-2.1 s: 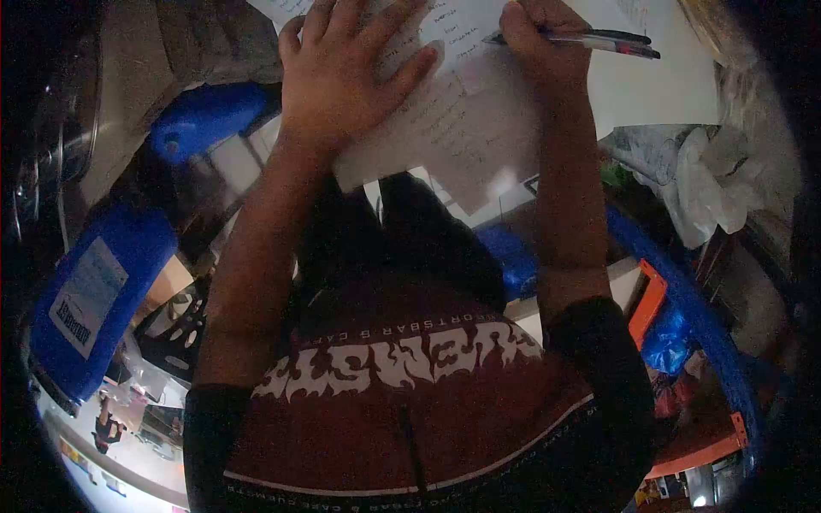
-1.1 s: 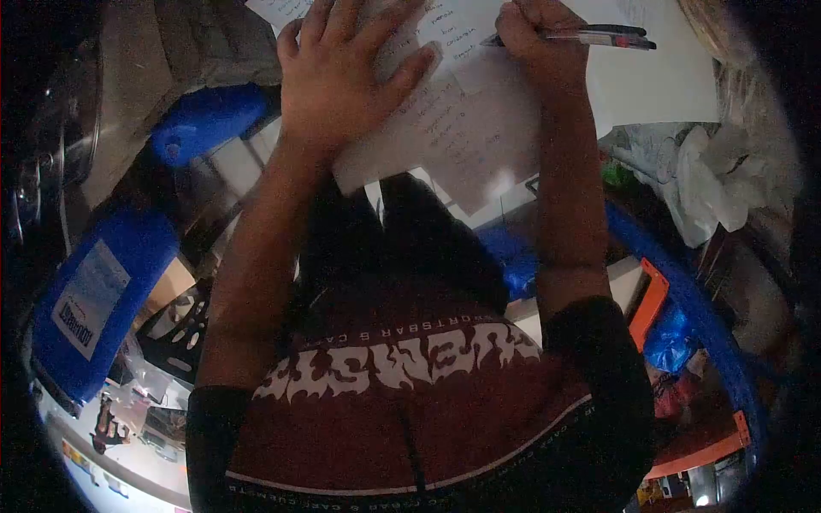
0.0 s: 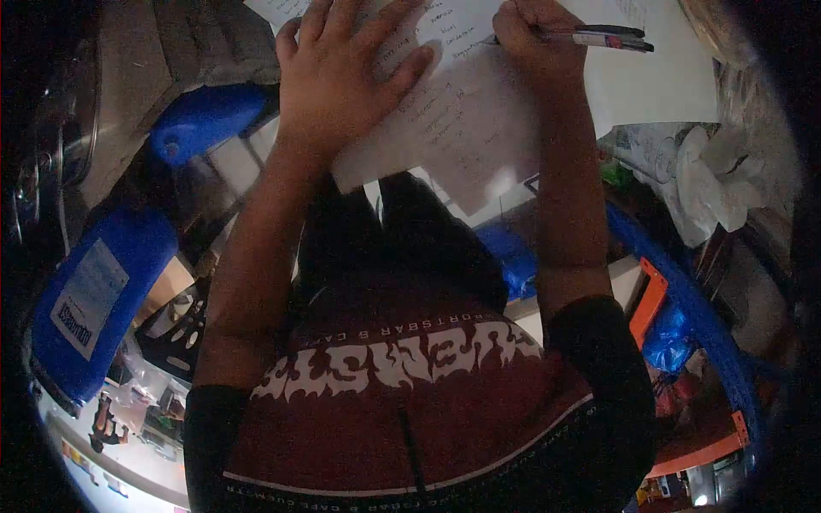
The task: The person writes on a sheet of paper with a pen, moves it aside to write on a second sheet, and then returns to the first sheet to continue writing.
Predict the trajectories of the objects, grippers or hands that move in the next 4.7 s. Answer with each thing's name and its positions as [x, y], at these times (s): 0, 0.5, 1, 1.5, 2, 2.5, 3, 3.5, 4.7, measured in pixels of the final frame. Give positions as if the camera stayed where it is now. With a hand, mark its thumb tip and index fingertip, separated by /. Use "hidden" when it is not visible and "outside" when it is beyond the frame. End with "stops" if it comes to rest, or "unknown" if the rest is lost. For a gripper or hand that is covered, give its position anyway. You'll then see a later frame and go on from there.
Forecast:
black and clear ballpoint pen: [571, 38] [593, 34] [588, 30] [588, 31] [566, 31] [560, 32] [575, 32] [590, 30] [585, 26]
right hand: [556, 9]/[551, 29] outside/[583, 24] outside/[566, 22] outside/[567, 21] [498, 5]/[527, 30] [486, 21]/[525, 39] [530, 10]/[547, 24] outside/[572, 17] outside/[557, 15]

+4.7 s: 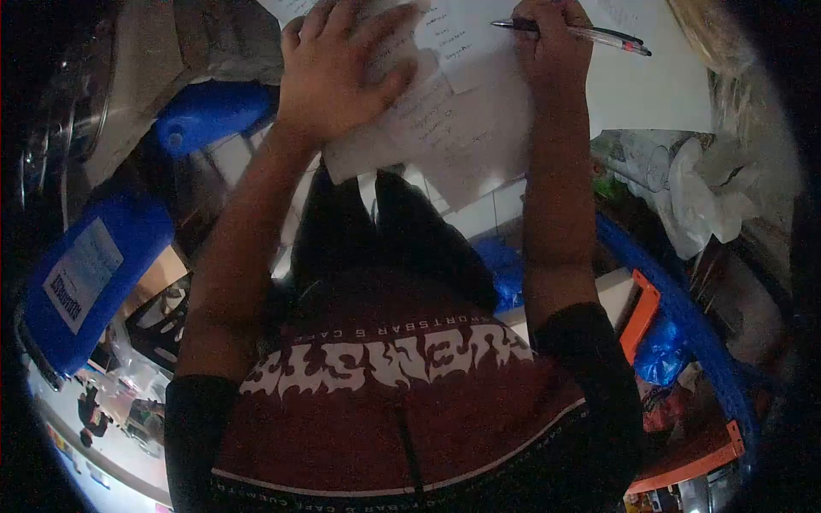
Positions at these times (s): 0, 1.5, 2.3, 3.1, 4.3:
black and clear ballpoint pen: [572, 31] [534, 51] [542, 52] [552, 53] [541, 53]
left hand: [406, 61]/outside [418, 91]/[441, 32] unknown
right hand: outside/[545, 21] [469, 29]/[497, 48] [471, 39]/[501, 52] [482, 32]/[509, 47] [468, 44]/[507, 53]

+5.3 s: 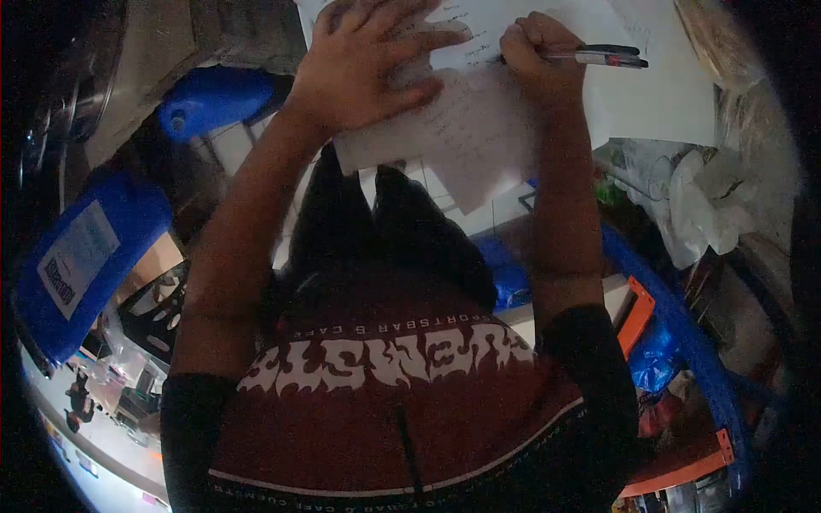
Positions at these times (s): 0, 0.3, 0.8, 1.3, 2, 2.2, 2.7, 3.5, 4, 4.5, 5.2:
black and clear ballpoint pen: [568, 56] [563, 58] [565, 59] [568, 62] [567, 60] [570, 60] [572, 58] [587, 58] [615, 60] [622, 87] [565, 40]
right hand: [505, 33]/[535, 53] [499, 38]/[530, 59] [503, 33]/[518, 50] [504, 37]/[520, 54] [502, 37]/[528, 57] [506, 37]/[524, 53] [507, 37]/[530, 52] [551, 20]/[563, 50] [627, 29]/[608, 39] [642, 53]/[608, 42] [498, 15]/[529, 36]

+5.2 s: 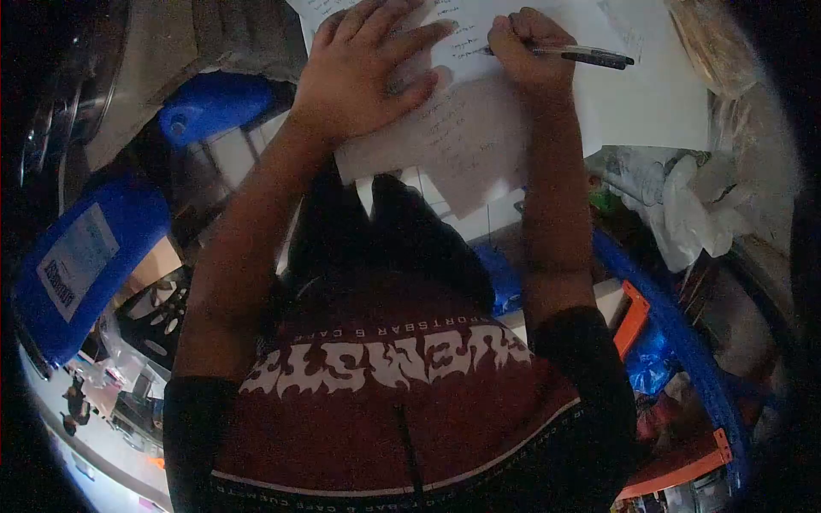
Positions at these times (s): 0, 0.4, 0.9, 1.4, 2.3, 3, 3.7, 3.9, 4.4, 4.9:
black and clear ballpoint pen: [559, 51] [563, 52] [598, 50] [565, 55] [603, 131] [598, 125] stops
right hand: [495, 26]/[524, 48] [546, 33]/[542, 48] [583, 16]/[583, 39] [498, 9]/[516, 38] [614, 83]/[578, 79] [626, 93]/[580, 82] [619, 83]/[573, 78] stops

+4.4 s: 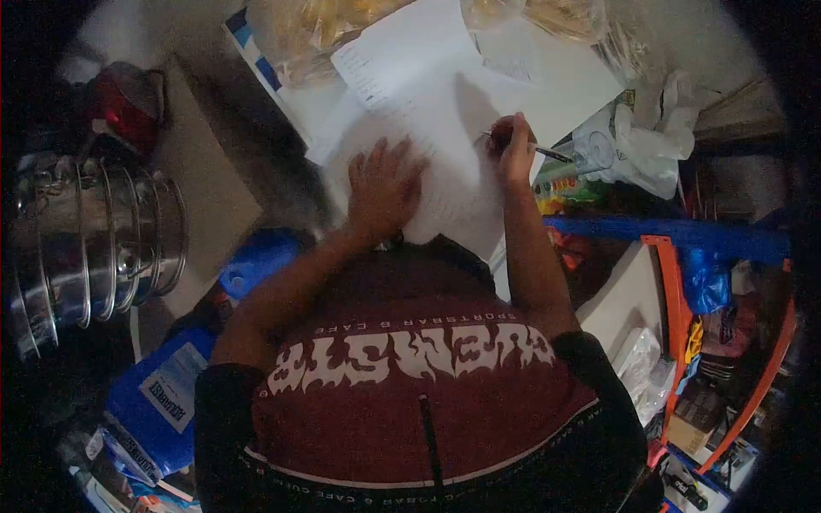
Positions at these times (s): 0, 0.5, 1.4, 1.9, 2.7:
black and clear ballpoint pen: [527, 146] [526, 145] [479, 144] [502, 136] [489, 121]
right hand: [519, 112]/[497, 128] [517, 111]/[496, 127] [438, 132]/[453, 150] [474, 112]/[480, 129] [452, 100]/[466, 122]

